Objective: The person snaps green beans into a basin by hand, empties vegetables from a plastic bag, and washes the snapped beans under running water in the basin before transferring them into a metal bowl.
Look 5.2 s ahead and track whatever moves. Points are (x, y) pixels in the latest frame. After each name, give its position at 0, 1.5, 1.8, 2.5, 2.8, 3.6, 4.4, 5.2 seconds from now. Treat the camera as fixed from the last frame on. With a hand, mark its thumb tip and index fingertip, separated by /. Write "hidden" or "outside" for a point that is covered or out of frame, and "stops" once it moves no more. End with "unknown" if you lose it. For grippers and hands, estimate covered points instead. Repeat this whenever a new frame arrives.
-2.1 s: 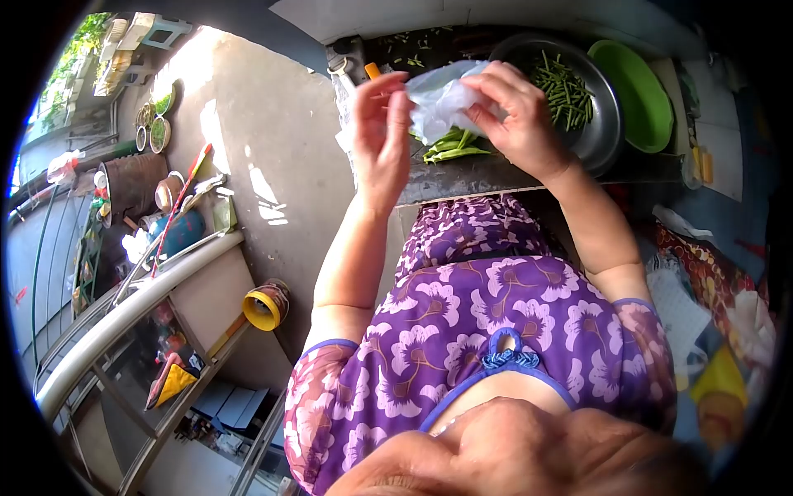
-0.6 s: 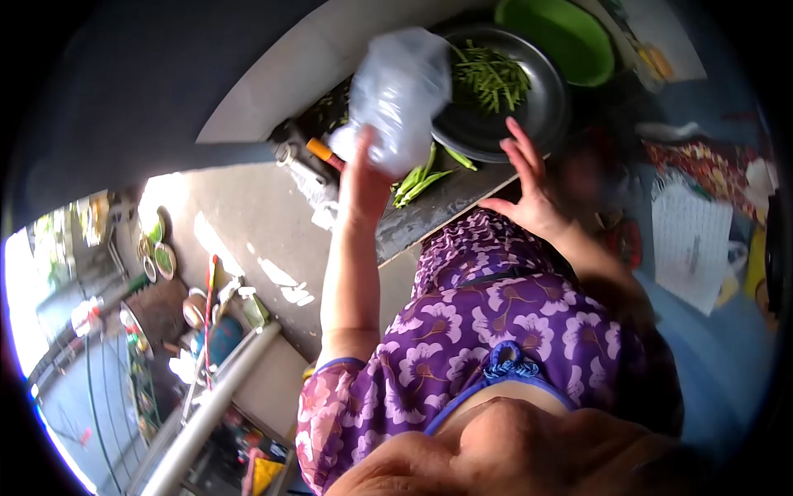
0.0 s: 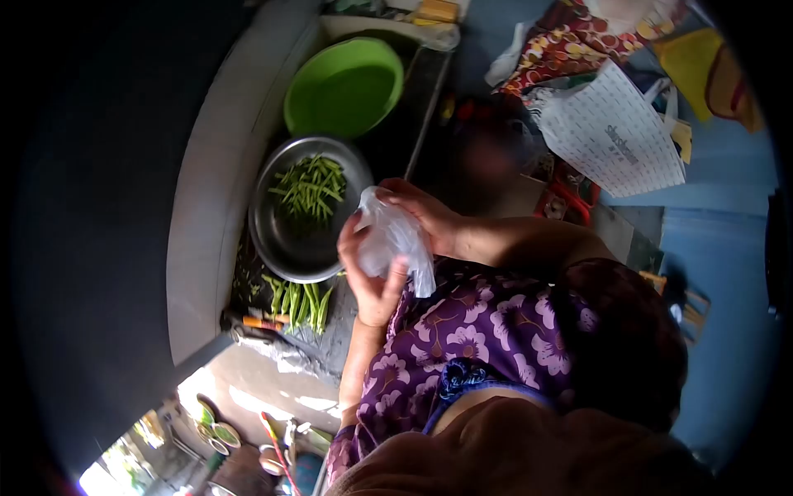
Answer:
large metal basin: (311, 208) (311, 208) (311, 208) (311, 208) (312, 195) (337, 141) (346, 108) (346, 108)
pile of snapped green beans: (310, 188) (310, 188) (310, 188) (310, 188) (313, 178) (337, 126) (346, 102) (341, 112)
left hand: (412, 258)/(364, 224) (547, 105)/(555, 93) (550, 102)/(556, 74) (539, 96)/(536, 85) (378, 119)/(361, 108) (346, 174)/(349, 179) (343, 120)/(327, 129) (327, 119)/(331, 129)
right hand: (385, 193)/(377, 187) (570, 86)/(572, 90) (586, 73)/(589, 75) (555, 97)/(554, 93) (555, 83)/(551, 78) outside (351, 81)/(357, 78) (327, 94)/(324, 87)

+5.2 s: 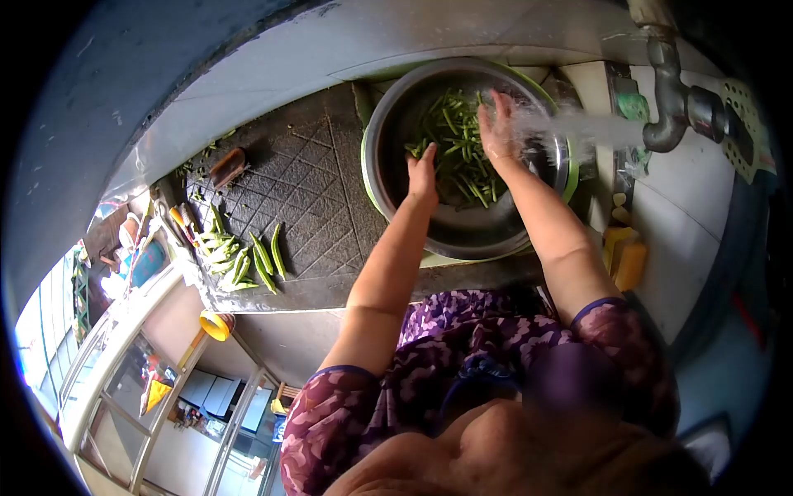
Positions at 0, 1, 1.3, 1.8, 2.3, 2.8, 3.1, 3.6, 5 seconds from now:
large metal basin: (467, 157) (467, 157) (467, 157) (467, 157) (467, 157) (466, 163) (468, 160) (462, 160) (334, 284)
pile of snapped green beans: (458, 144) (454, 128) (450, 125) (464, 173) (459, 149) (466, 161) (466, 161) (466, 139) (333, 274)
metal faucet lever: (737, 134) (737, 134) (737, 134) (737, 134) (737, 134) (732, 124) (731, 165) stops
left hand: (432, 141)/(425, 141) (432, 149)/(440, 149) (427, 147)/(439, 145) (458, 171)/(434, 117) (445, 153)/(428, 124) (387, 206)/(354, 190) (400, 204)/(371, 196) (390, 204)/(376, 193) (283, 329)/(269, 323)
right hand: (478, 105)/(488, 90) (450, 167)/(459, 150) (447, 150)/(447, 140) (454, 140)/(456, 120) (464, 150)/(468, 128) (725, 146)/(747, 124) (658, 200)/(668, 209) (534, 120)/(548, 114) (379, 205)/(396, 202)

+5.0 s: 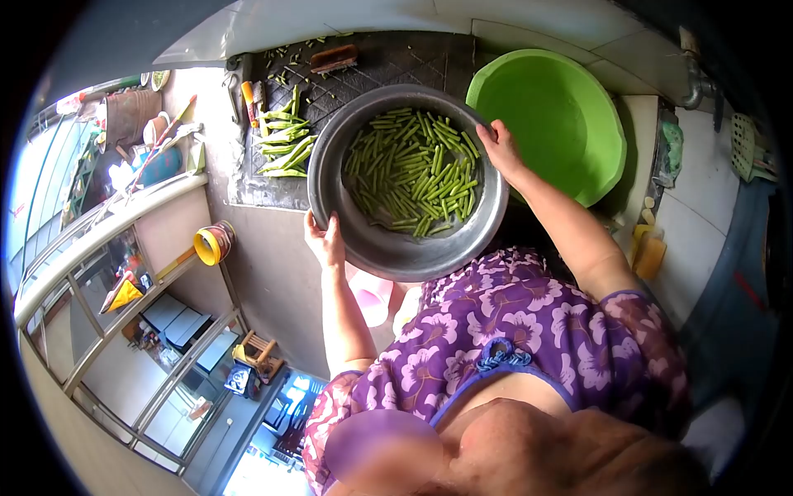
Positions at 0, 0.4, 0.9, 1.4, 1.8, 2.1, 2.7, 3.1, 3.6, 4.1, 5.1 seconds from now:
large metal basin: (408, 182) (410, 183) (409, 182) (414, 175) (420, 177) (422, 176) (419, 178) (423, 175) (427, 174) (429, 172) (432, 169)
pile of snapped green beans: (413, 171) (421, 169) (413, 169) (428, 163) (438, 162) (439, 160) (439, 158) (441, 157) (444, 155) (446, 152) (451, 147)
left hand: (334, 213)/(319, 204) (336, 218)/(320, 207) (334, 214)/(317, 203) (334, 209)/(317, 197) (337, 211)/(319, 198) (339, 209)/(319, 196) (338, 210)/(318, 194) (340, 208)/(319, 191) (345, 202)/(326, 184) (349, 199)/(330, 180) (359, 190)/(338, 168)
right hand: (476, 128)/(486, 133) (440, 141)/(439, 113) (422, 163)/(414, 143) (430, 130)/(424, 102) (431, 136)/(428, 99) (431, 135)/(428, 97) unknown

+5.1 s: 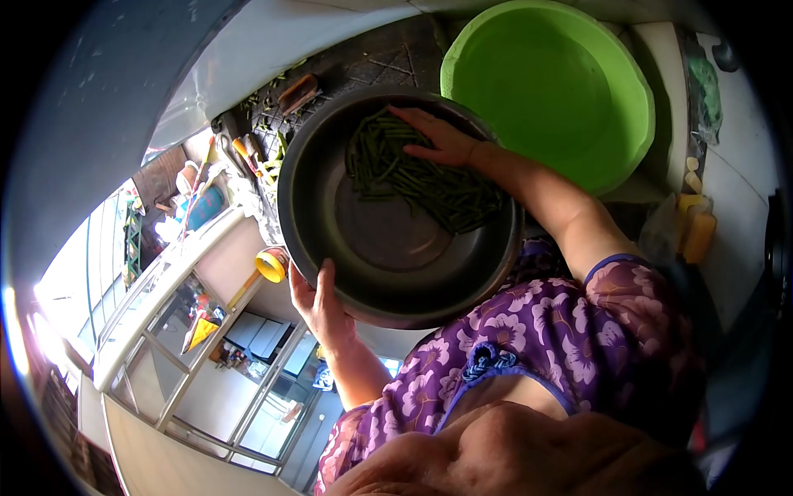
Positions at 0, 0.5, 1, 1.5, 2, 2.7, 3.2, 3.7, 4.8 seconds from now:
large metal basin: (400, 206) (403, 201) (402, 204) (402, 205) (404, 205) (400, 204) (406, 199) (401, 201) (420, 195)
pile of snapped green beans: (416, 174) (420, 166) (419, 169) (419, 169) (421, 169) (418, 169) (424, 164) (415, 165) (431, 166)
left hand: (326, 261)/(306, 242) (328, 254)/(306, 233) (329, 260)/(303, 235) (331, 262)/(300, 235) (331, 261)/(299, 233) (330, 258)/(297, 227) (332, 254)/(297, 221) (332, 256)/(296, 215) (381, 266)/(384, 259)

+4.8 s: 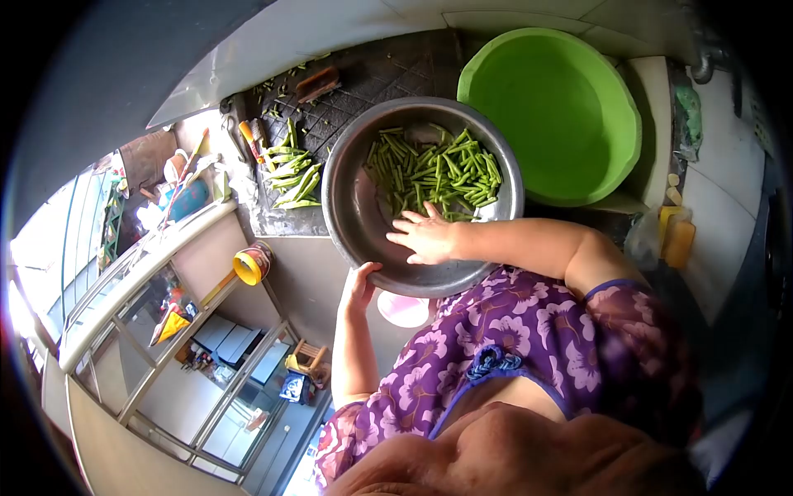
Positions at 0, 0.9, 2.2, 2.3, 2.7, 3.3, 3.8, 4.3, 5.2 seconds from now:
large metal basin: (421, 197) (540, 110) stops
pile of snapped green beans: (435, 171) (558, 83) (541, 93) (536, 75) (539, 75) (535, 79) (533, 77) (532, 75) (411, 267)
left hand: (376, 263)/(379, 257) (481, 145)/(461, 137) (522, 140)/(507, 89) (526, 151)/(521, 97) (517, 97)/(503, 69) (522, 119)/(519, 83) (533, 87)/(514, 69) (528, 135)/(526, 95) (370, 269)/(368, 263)

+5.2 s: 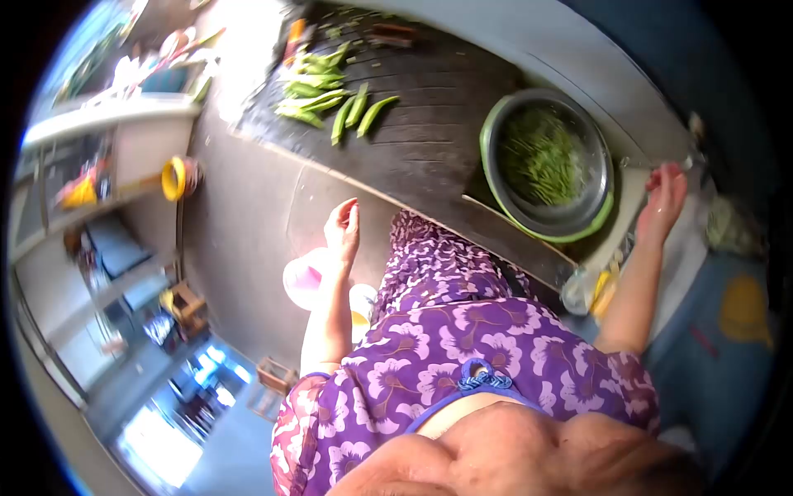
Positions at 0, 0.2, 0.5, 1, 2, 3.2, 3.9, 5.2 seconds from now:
left hand: (355, 206)/(354, 199) (331, 233)/(328, 227) (271, 298)/(275, 318) (146, 383)/(141, 373) (122, 351)/(120, 345) (80, 241)/(80, 238) (70, 169)/(70, 165) (92, 119)/(96, 114)
right hand: (656, 164)/(659, 162) (521, 165)/(523, 157) (382, 201)/(381, 189) (146, 368)/(135, 346) (120, 318)/(110, 302) (81, 220)/(83, 218) (69, 145)/(70, 144) (78, 109)/(85, 104)

